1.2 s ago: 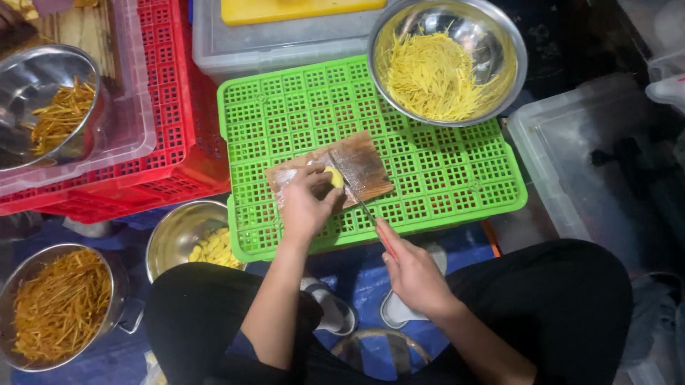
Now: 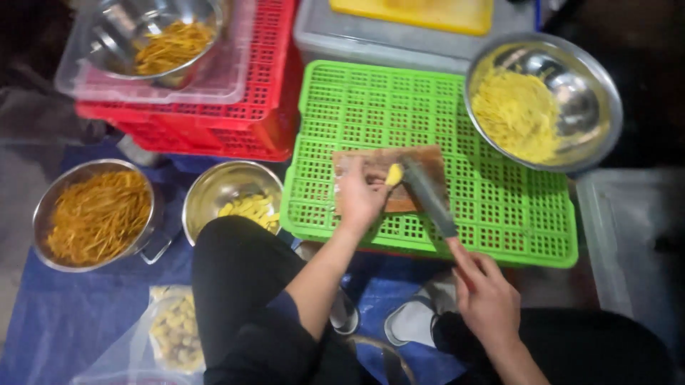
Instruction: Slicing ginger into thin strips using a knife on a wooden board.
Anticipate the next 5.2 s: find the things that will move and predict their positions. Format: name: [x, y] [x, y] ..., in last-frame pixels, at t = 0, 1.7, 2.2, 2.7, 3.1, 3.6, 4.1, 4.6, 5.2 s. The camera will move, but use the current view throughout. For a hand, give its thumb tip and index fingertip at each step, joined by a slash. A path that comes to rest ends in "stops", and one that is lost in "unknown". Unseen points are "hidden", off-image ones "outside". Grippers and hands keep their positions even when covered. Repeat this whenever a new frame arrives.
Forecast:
kitchen knife with red handle: [437, 214] hidden hidden hidden [373, 217] [415, 207] [416, 206] [416, 209] [409, 190]
peeled yellow ginger piece: [394, 174] hidden hidden hidden [351, 185] [394, 178] stops
left hand: [395, 182]/[378, 170] [51, 274]/[36, 264] [32, 299]/[23, 287] [222, 193]/[224, 183] [351, 197]/[344, 181] [398, 189]/[394, 179] stops

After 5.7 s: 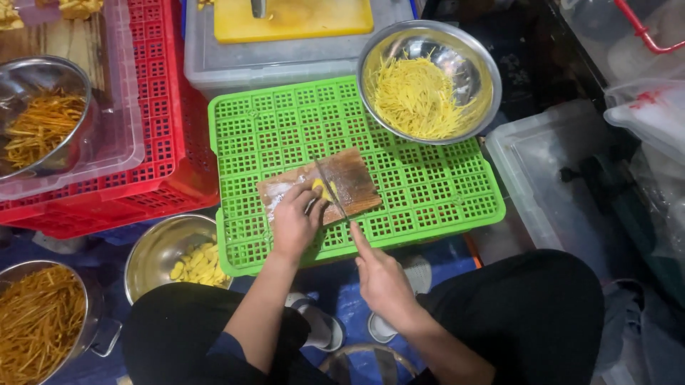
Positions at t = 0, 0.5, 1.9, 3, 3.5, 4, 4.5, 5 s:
right hand: [358, 261]/[354, 222] [362, 271]/[359, 230] [360, 270]/[353, 231] [364, 260]/[361, 218] [359, 273]/[350, 229] [367, 285]/[350, 231] [372, 282]/[348, 231] [368, 276]/[349, 227]

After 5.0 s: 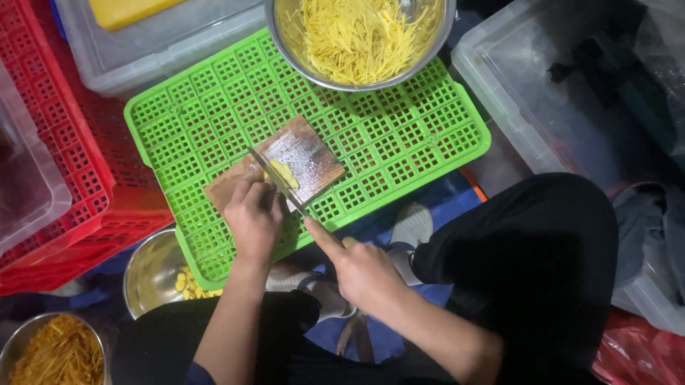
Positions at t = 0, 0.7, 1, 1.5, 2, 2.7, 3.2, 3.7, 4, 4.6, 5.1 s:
kitchen knife with red handle: [289, 196] [283, 179] [296, 194] [299, 198] [298, 201] [292, 200] [290, 190] [290, 193] [285, 185] [286, 196] [289, 197]
right hand: [345, 264]/[308, 219] [323, 239]/[297, 198] [331, 251]/[305, 208] [337, 257]/[313, 214] [332, 261]/[310, 218] [333, 266]/[309, 224] [328, 253]/[302, 210] [331, 256]/[306, 216] [325, 236]/[294, 193] [327, 245]/[301, 205] [331, 249]/[310, 210]

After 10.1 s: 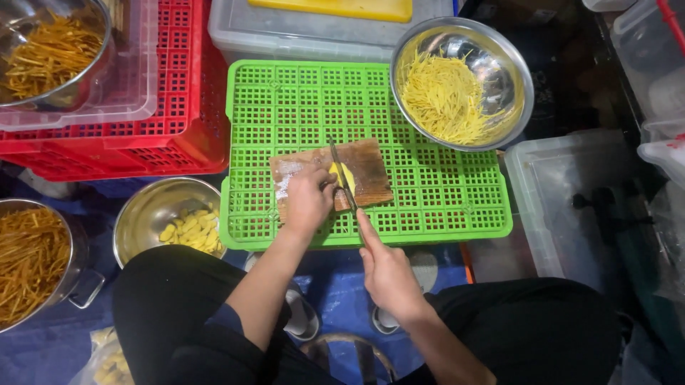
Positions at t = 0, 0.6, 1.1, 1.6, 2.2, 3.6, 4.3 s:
right hand: [364, 252]/[361, 209] [364, 240]/[358, 200] [358, 236]/[353, 193] [367, 251]/[366, 208] [366, 255]/[364, 212] [365, 243]/[358, 202] [367, 253]/[366, 213]

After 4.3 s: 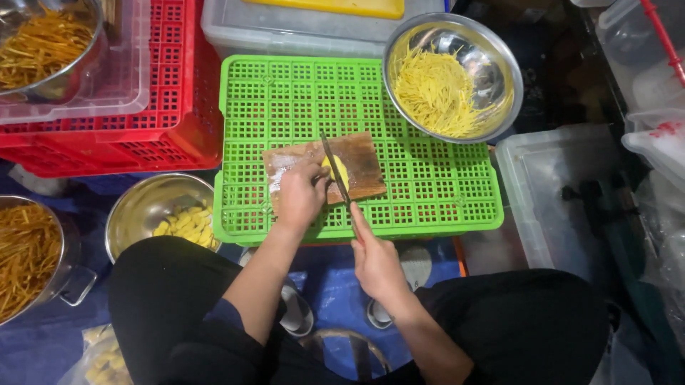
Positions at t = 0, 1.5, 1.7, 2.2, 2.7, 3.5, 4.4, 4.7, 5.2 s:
kitchen knife with red handle: [344, 191] [339, 182] [339, 188] [336, 180] [345, 190] [343, 189] [339, 183] [343, 194] [343, 187]
right hand: [360, 245]/[358, 205] [355, 236]/[349, 195] [357, 244]/[351, 202] [347, 229]/[343, 186] [356, 240]/[355, 197] [357, 243]/[354, 202] [354, 233]/[349, 192] [361, 246]/[357, 205] [361, 240]/[356, 199]

